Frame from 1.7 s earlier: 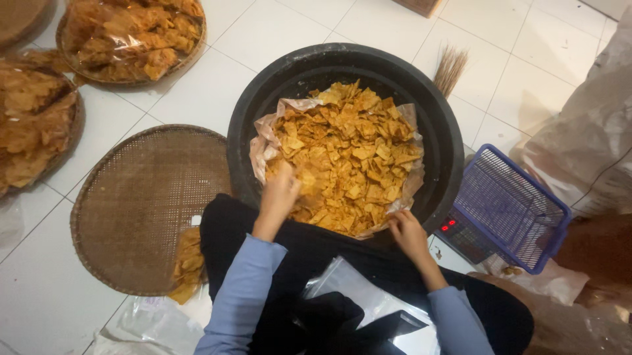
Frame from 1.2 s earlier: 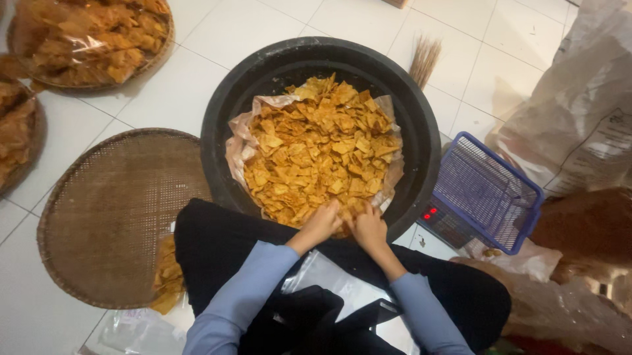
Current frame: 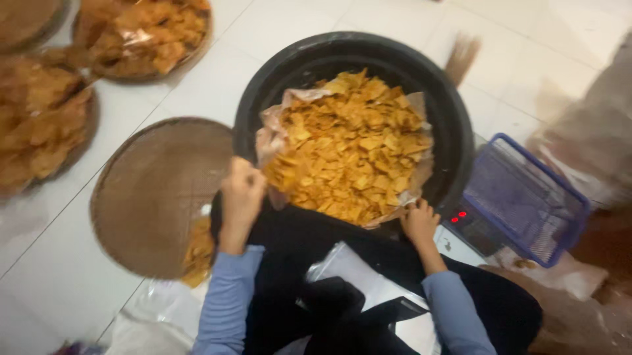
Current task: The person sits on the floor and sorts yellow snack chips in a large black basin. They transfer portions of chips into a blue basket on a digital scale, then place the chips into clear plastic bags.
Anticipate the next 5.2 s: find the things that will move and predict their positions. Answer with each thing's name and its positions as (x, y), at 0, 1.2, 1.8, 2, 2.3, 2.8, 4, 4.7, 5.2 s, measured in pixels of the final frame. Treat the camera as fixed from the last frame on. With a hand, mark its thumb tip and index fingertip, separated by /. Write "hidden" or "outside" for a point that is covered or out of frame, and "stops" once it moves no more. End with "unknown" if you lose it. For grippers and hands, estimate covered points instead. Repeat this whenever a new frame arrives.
small clear bag filled with chips: (283, 173) (186, 246) stops
empty clear plastic bag: hidden hidden hidden hidden hidden (377, 294) (380, 294) (392, 298) (385, 291)
left hand: (259, 172)/(252, 173) (161, 291)/(150, 291) (315, 235)/(310, 222) (354, 266)/(348, 235) (356, 282)/(356, 250) (439, 337)/(448, 312) (423, 341)/(422, 330) (449, 342)/(436, 331) (456, 336)/(460, 308)
right hand: (403, 216)/(410, 206) (404, 216)/(409, 210) (404, 208)/(410, 201) (407, 206)/(412, 200) (407, 208)/(415, 200) (432, 207)/(437, 198) (497, 226)/(500, 220) (487, 225)/(489, 219) (481, 225)/(484, 218)

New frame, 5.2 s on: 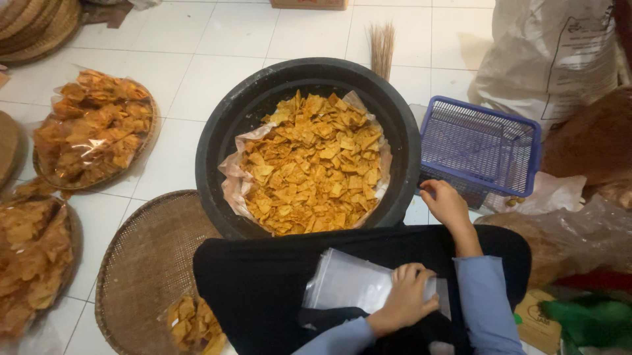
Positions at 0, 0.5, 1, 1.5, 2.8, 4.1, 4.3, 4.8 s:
empty clear plastic bag: (363, 285) (361, 284) (360, 283) (361, 283) (346, 241) stops
left hand: (438, 301)/(433, 273) (432, 290)/(428, 275) (429, 290)/(424, 272) (428, 285)/(422, 273) (422, 257)/(401, 252) (400, 247)/(391, 250) (400, 249)/(392, 250) (395, 243)/(391, 247)
right hand: (422, 192)/(423, 185) (419, 193)/(421, 186) (405, 200)/(407, 192) (398, 204)/(399, 197) (402, 195)/(396, 193) (399, 201)/(395, 199) stops

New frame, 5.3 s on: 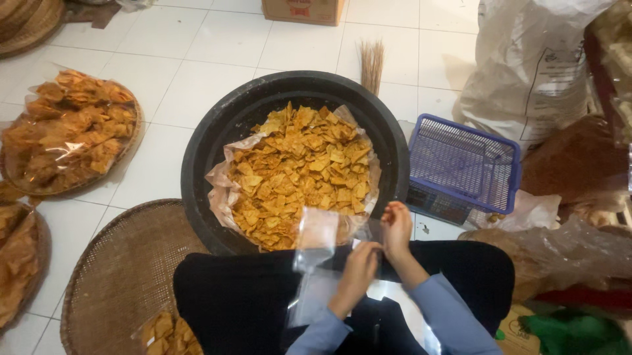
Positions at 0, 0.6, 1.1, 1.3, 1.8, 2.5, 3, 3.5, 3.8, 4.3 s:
empty clear plastic bag: (336, 242) (334, 237) (337, 236) (354, 234) stops
left hand: (376, 255)/(378, 244) (330, 245)/(329, 242) (331, 236)/(327, 234) (359, 252)/(356, 247) (383, 259)/(378, 261) (385, 266)/(378, 261) (382, 261)/(375, 260) (382, 260)/(379, 258) (380, 261)/(377, 259) (377, 259)/(374, 256)
right hand: (395, 207)/(390, 204) (346, 244)/(342, 237) (346, 239)/(344, 232) (364, 219)/(362, 212) (395, 219)/(390, 211) (388, 224)/(382, 216) stops

